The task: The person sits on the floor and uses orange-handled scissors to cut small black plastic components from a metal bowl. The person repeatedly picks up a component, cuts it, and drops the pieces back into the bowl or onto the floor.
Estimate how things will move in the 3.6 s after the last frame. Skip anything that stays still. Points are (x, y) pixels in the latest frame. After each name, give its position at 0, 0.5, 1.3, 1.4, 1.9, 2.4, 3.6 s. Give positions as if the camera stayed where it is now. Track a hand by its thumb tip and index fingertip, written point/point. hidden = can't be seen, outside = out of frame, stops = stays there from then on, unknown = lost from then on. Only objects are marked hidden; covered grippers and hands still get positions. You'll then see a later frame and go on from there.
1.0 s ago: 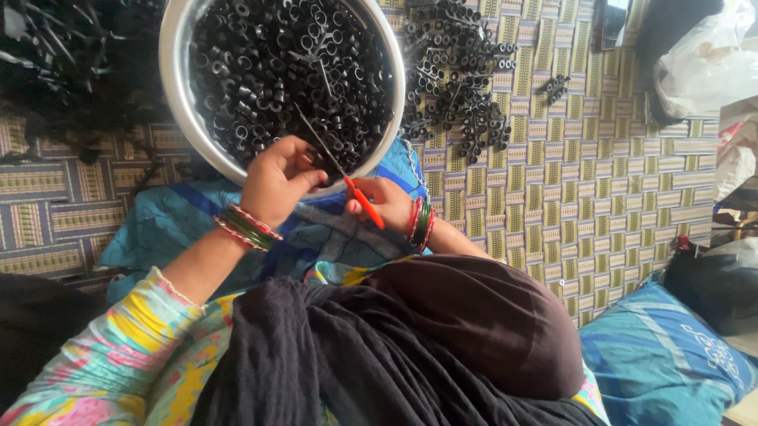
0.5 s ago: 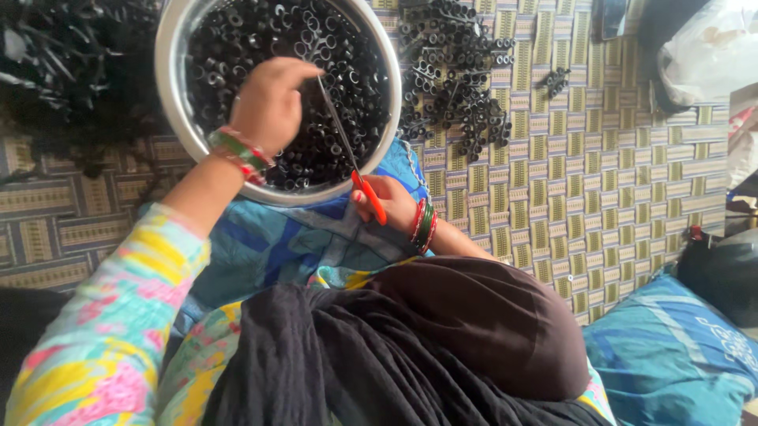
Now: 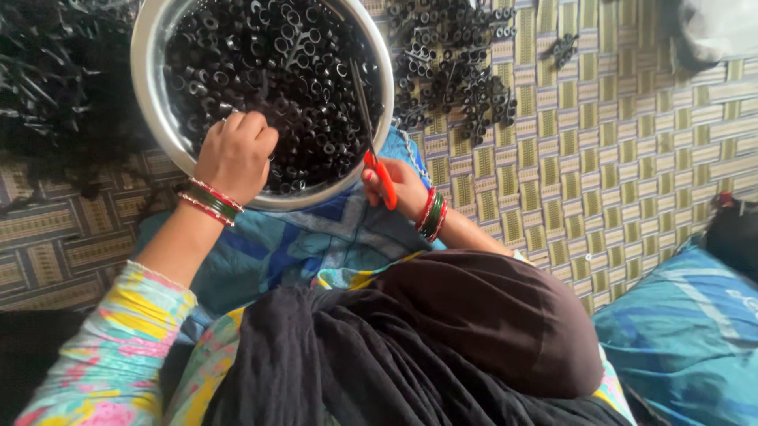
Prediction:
orange-handled scissors: (371, 148) (375, 131) (345, 126) (337, 152) (334, 173) (332, 175) (335, 179)
black plastic ring cluster: (261, 106) (262, 112) (252, 134) (259, 127) (282, 144) (290, 153) (285, 162)
left hand: (264, 148)/(268, 146) (258, 129)/(266, 128) (269, 142)/(259, 130) (277, 140)/(269, 122) (302, 158)/(293, 139) (305, 170)/(300, 149) (302, 162)/(293, 156)
right hand: (365, 173)/(365, 182) (357, 169)/(363, 162) (335, 149)/(340, 148) (332, 181)/(350, 171) (336, 199)/(344, 176) (340, 193)/(337, 177) (339, 216)/(357, 194)

